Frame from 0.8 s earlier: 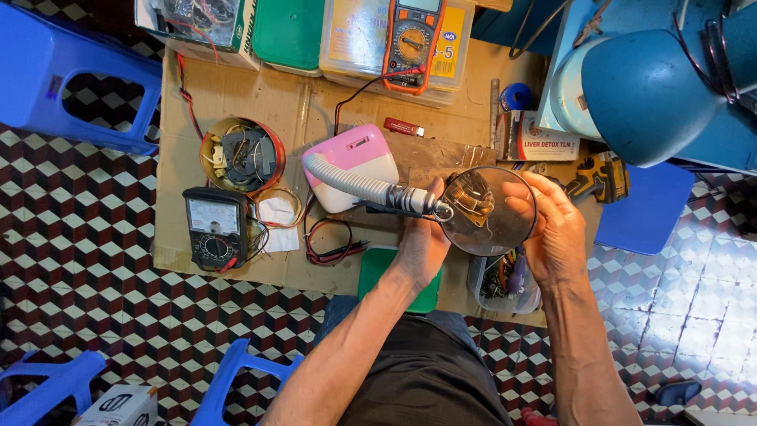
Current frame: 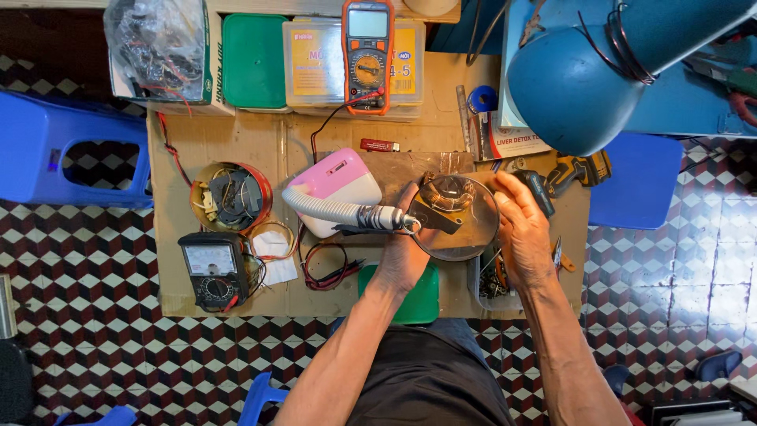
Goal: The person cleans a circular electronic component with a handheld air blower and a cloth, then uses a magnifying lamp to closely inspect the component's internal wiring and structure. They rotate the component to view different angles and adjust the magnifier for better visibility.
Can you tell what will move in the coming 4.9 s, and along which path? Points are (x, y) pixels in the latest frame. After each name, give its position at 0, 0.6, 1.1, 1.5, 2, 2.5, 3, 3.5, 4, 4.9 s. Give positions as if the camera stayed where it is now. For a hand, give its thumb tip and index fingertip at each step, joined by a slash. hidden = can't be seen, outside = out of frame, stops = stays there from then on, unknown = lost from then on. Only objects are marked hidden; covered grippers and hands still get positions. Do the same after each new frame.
pink and white gooseneck magnifying lamp: (364, 215) (364, 215) (364, 215) (364, 215) (364, 215) (364, 215) (364, 215) (364, 215) (364, 215) (375, 233)
small thin screwdriver: hidden hidden (488, 200) (489, 207) (521, 230) (524, 233) hidden hidden hidden hidden
left hand: (408, 197)/(424, 181) (402, 210)/(420, 175) (402, 204)/(429, 178) (403, 188)/(432, 180) (403, 186)/(424, 180) (403, 222)/(428, 178) (417, 192)/(441, 184) (416, 194)/(431, 175) (413, 206)/(410, 174) (386, 250)/(380, 205)
right hand: (503, 196)/(496, 176) (495, 203)/(489, 186) (495, 204)/(491, 184) (496, 218)/(491, 197) (547, 236)/(543, 218) (547, 233)/(552, 219) (465, 226)/(491, 178) (443, 230)/(477, 169) (440, 235)/(480, 169) (446, 251)/(489, 188)

